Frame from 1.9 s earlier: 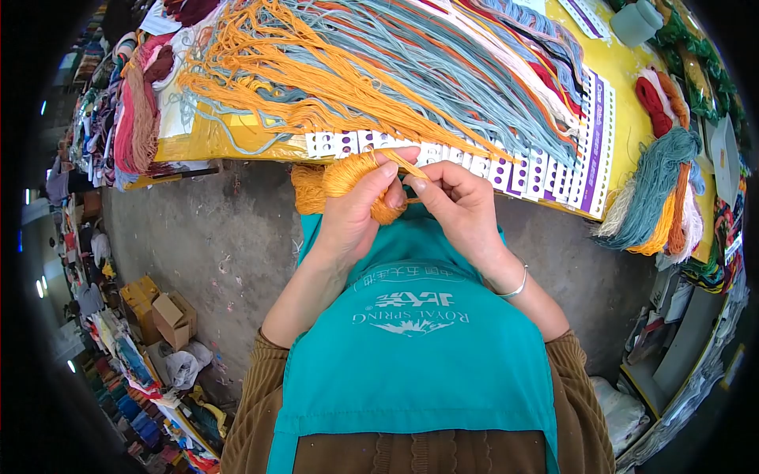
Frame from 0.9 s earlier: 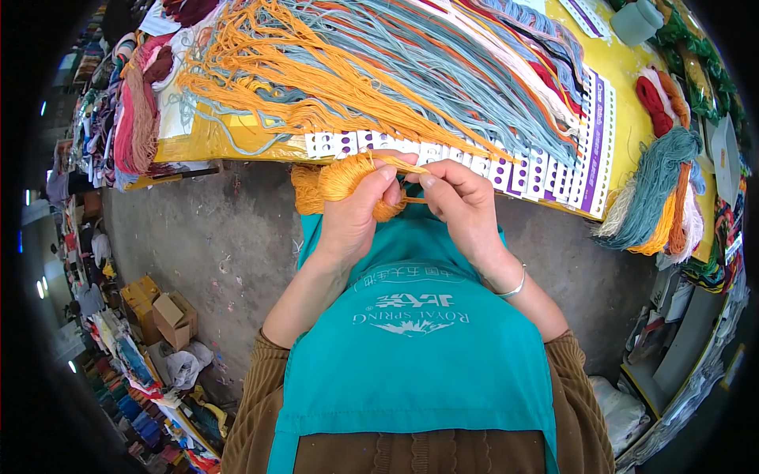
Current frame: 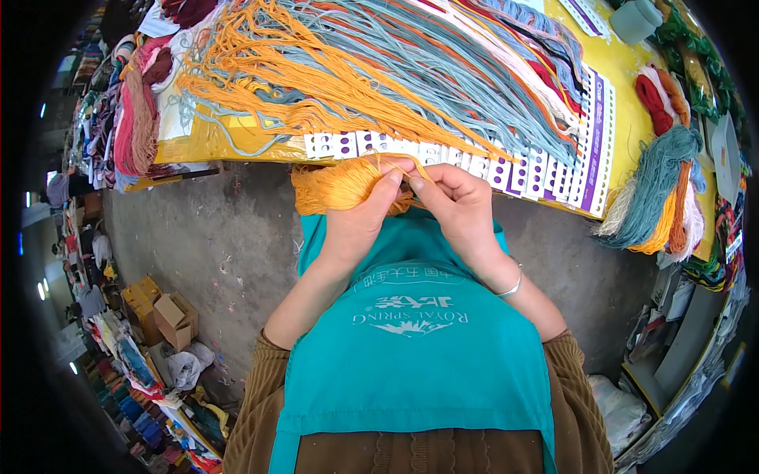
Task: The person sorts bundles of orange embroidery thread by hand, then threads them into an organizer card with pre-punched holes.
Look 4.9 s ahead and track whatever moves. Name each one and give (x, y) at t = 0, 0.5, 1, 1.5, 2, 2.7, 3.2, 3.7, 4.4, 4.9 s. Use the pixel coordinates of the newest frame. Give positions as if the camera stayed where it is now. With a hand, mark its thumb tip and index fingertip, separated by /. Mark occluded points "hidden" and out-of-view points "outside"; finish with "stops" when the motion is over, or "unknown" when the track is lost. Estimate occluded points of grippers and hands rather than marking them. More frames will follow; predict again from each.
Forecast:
large orange thread skein: (347, 184) (350, 179) (269, 195) (204, 225) (288, 224) (522, 256) (517, 223) (515, 227) (508, 220) (492, 193)
length of orange thread strands: hidden hidden (472, 203) (560, 284) (662, 268) (617, 300) (626, 260) (663, 293) (663, 286) (628, 225)
left hand: (394, 175)/(405, 163) (386, 173)/(410, 170) (152, 191)/(152, 195) (114, 231)/(116, 230) (177, 272)/(180, 175) (589, 307)/(610, 280) (582, 244)/(577, 251) (568, 269)/(560, 276) (554, 257)/(569, 244) (531, 220)/(556, 207)
right hand: (416, 180)/(409, 179) (452, 162)/(444, 165) (570, 207)/(561, 203) (696, 311)/(690, 317) (707, 290)/(698, 285) (630, 312)/(612, 315) (660, 285)/(642, 291) unknown

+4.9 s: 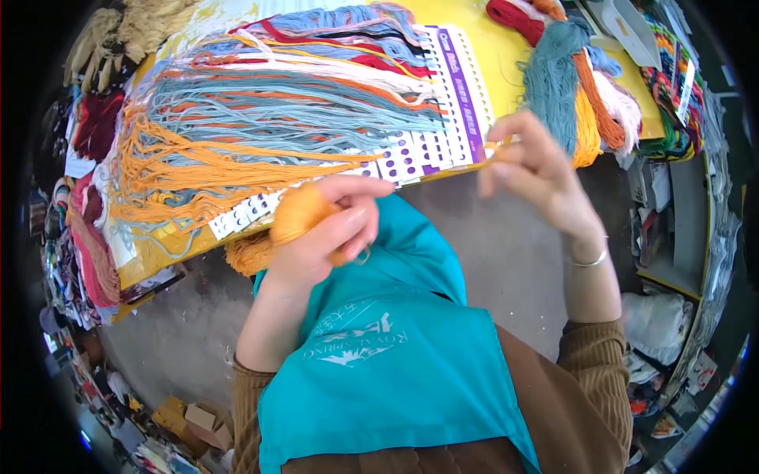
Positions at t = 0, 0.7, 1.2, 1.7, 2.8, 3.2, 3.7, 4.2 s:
large orange thread skein: (300, 213) (323, 183) (346, 177) (319, 189) (322, 172) (348, 169) (349, 162) (186, 235)
length of orange thread strands: (498, 155) (417, 138) (429, 144) (430, 144) (380, 154) (407, 156) (414, 141) (299, 163)
left hand: (354, 216)/(383, 188) (363, 152)/(381, 151) (399, 159)/(400, 154) (355, 166)/(378, 164) (364, 158)/(370, 160) (401, 155)/(409, 164) (403, 140)/(406, 155) (96, 203)/(97, 207)
right hand: (499, 168)/(491, 142) (426, 143)/(423, 141) (418, 146)/(419, 143) (417, 145)/(419, 144) (410, 152)/(413, 145) (401, 148)/(409, 140) (406, 138)/(408, 128) (415, 144)/(410, 130)

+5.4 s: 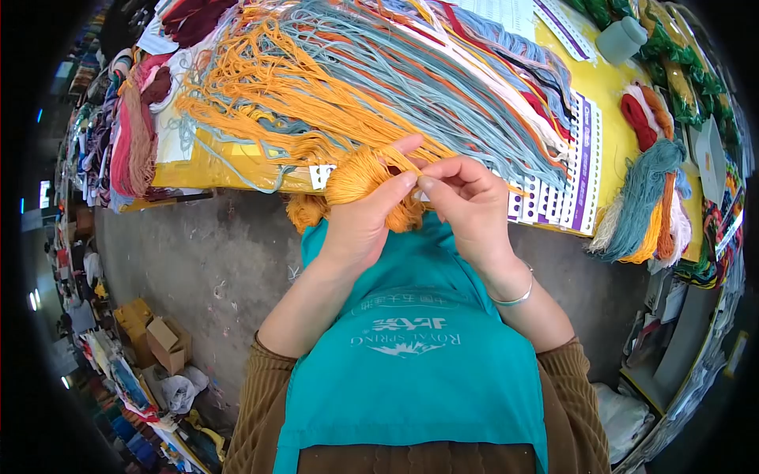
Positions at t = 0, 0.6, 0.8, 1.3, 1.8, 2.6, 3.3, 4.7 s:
large orange thread skein: (357, 178) (365, 167) (368, 168) (371, 170) (371, 169) (372, 169) (372, 173) (373, 177)
left hand: (408, 177)/(414, 143) (399, 176)/(416, 141) (407, 172)/(416, 135) (413, 180)/(420, 139) (415, 180)/(420, 139) (409, 173)/(417, 141) (417, 175)/(420, 141) (415, 191)/(421, 147)
right hand: (426, 177)/(426, 174) (439, 176)/(439, 172) (423, 183)/(427, 175) (428, 184)/(430, 183) (434, 178)/(438, 179) (445, 174)/(443, 176) (434, 181)/(437, 183) (449, 177)/(450, 176)

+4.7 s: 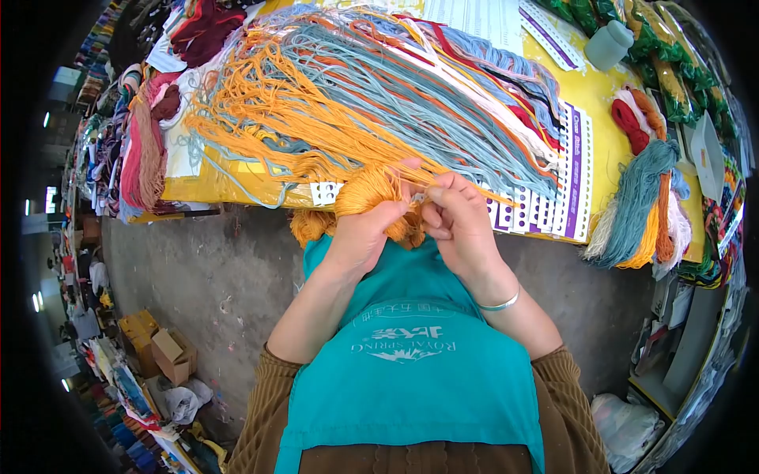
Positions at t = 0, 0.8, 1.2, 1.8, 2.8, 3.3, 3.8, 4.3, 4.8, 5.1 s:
large orange thread skein: (365, 191) (311, 238) (193, 268) (430, 278) (477, 209) (484, 203) (486, 207) (490, 201) (473, 192) (492, 201)
length of orange thread strands: hidden (565, 269) (629, 325) (487, 270) (540, 191) (536, 195) (537, 201) (534, 206) (493, 198) (512, 209)
white and purple punched organizer card: hidden hidden hidden hidden (552, 214) (552, 214) (544, 216) (544, 215) (533, 219) (532, 219)
left hand: (404, 203)/(410, 163) (157, 222)/(158, 233) (122, 274)/(122, 258) (527, 306)/(530, 283) (537, 198)/(537, 204) (539, 200)/(535, 199) (541, 218)/(533, 203) (541, 208)/(539, 208) (520, 195)/(516, 199) (544, 205)/(540, 221)
right hand: (435, 190)/(436, 188) (664, 258)/(659, 273) (693, 290)/(690, 286) (512, 300)/(519, 243) (564, 197)/(563, 197) (558, 199)/(556, 196) (557, 205)/(556, 203) (549, 209)/(550, 207) (540, 209)/(542, 202) (535, 201)/(542, 196)

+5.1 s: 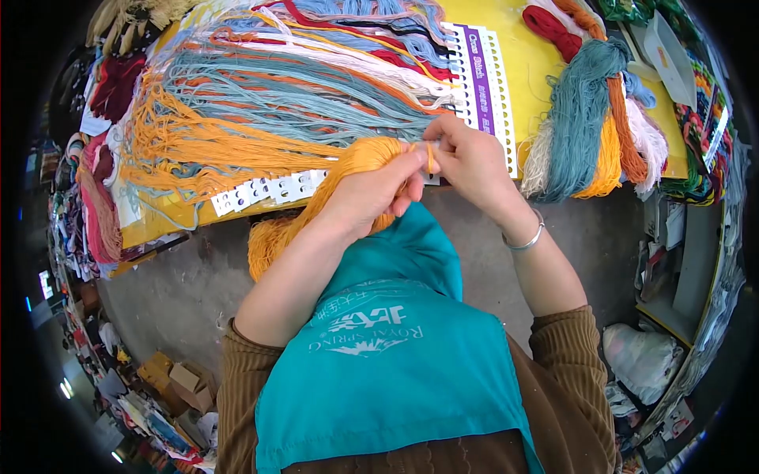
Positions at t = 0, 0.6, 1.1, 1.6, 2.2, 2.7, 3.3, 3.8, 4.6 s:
large orange thread skein: (350, 166) (335, 200) (234, 201) (203, 209) (261, 215) (251, 199) (244, 197) (245, 196) (250, 196)
length of orange thread strands: (431, 159) (397, 151) (323, 141) (323, 141) hidden hidden hidden hidden hidden
left hand: (421, 150)/(423, 171) (343, 128)/(335, 150) (191, 138)/(211, 116) (150, 167)/(175, 137) (249, 180)/(291, 146) (287, 194)/(286, 148) (280, 183)/(279, 143) (283, 183)/(280, 143) (293, 185)/(284, 145)
right hand: (420, 147)/(433, 138) (434, 146)/(437, 133) (438, 148)/(434, 133) (438, 142)/(432, 133) (301, 185)/(300, 184) (315, 183)/(315, 178) (310, 187)/(313, 186) (317, 180)/(318, 178) (314, 178)/(316, 176)

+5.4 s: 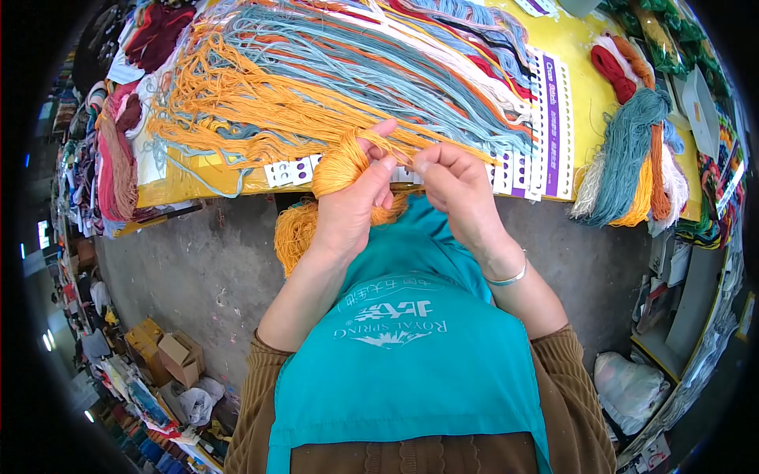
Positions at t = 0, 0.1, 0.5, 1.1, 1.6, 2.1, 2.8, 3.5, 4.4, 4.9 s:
large orange thread skein: (340, 167) (339, 167) (346, 174) (346, 170) (345, 167) (312, 227) (187, 273) (474, 187) (475, 161) (472, 157)
length of orange thread strands: hidden hidden hidden hidden hidden (502, 189) (630, 278) (540, 215) (548, 164) (548, 167)
left hand: (390, 159)/(388, 127) (385, 155)/(391, 127) (365, 143)/(403, 133) (394, 160)/(401, 132) (389, 163)/(390, 136) (210, 171)/(202, 191) (106, 270)/(107, 236) (530, 194)/(520, 203) (533, 175)/(526, 163) (526, 162)/(524, 166)
right hand: (420, 164)/(417, 169) (415, 166)/(412, 174) (407, 165)/(403, 168) (417, 169)/(421, 174) (436, 161)/(440, 159) (599, 175)/(589, 175) (674, 244)/(674, 235) (524, 220)/(528, 186) (541, 166)/(539, 165) (535, 165)/(535, 160)

